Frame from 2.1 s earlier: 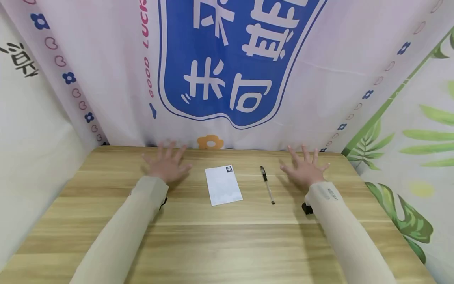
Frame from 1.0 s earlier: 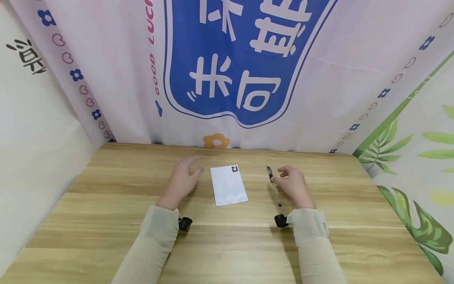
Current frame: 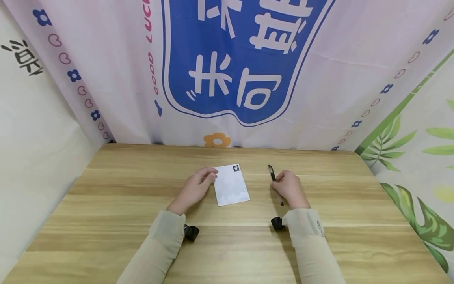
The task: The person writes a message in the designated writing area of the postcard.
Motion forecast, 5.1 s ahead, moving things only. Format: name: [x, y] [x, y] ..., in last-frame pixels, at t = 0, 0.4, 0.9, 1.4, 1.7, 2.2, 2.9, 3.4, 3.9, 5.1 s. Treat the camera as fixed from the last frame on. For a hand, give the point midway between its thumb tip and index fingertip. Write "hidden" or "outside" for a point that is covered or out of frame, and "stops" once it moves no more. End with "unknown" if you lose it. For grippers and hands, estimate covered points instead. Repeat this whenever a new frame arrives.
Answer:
clear pen with black grip: [277, 187] [276, 187] [267, 190] [256, 190] [249, 193] [246, 194] [241, 185] [241, 174] [246, 169] [252, 171]
pen cap with black clip: [271, 170] [268, 170] [255, 172] [239, 175] [230, 180] [227, 185] [219, 177] [218, 173] [224, 174] [228, 179]
left hand: [211, 173] [212, 174] [216, 177] [217, 179] [218, 180] [219, 180] [210, 173] [208, 172] [213, 175] [223, 182]
right hand: [267, 182] [268, 183] [257, 183] [245, 186] [239, 191] [235, 192] [236, 188] [240, 177] [243, 170] [235, 173]

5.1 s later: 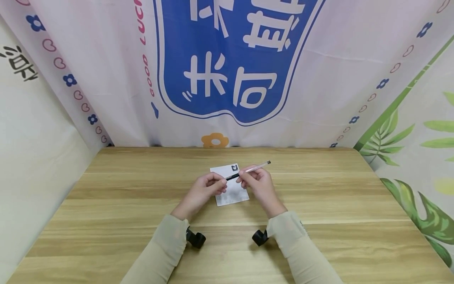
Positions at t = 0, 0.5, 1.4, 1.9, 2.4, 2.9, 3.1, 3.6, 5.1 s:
clear pen with black grip: [250, 170] [250, 171] [252, 171] [252, 170] [302, 160] [297, 157] [294, 159] [288, 163] [268, 167]
pen cap with black clip: [226, 179] [228, 180] [231, 183] [230, 184] [213, 177] [196, 164] [188, 163] [177, 166] [177, 175]
left hand: [221, 182] [223, 183] [224, 189] [224, 190] [207, 185] [191, 171] [184, 170] [173, 172] [168, 181]
right hand: [233, 172] [232, 173] [236, 173] [235, 173] [285, 156] [284, 155] [280, 157] [274, 162] [254, 167]

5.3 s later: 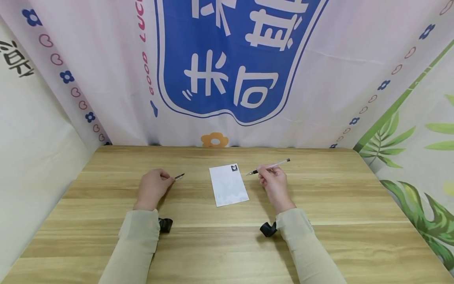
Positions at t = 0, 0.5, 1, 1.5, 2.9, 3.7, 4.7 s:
clear pen with black grip: [268, 167] [268, 168] [266, 168] [259, 168] [239, 158] [234, 160] [231, 165]
left hand: [167, 180] [178, 176] [189, 179] [204, 186] [209, 193] unknown
right hand: [253, 167] [253, 167] [251, 168] [243, 169] [222, 159] [219, 162] [217, 166]

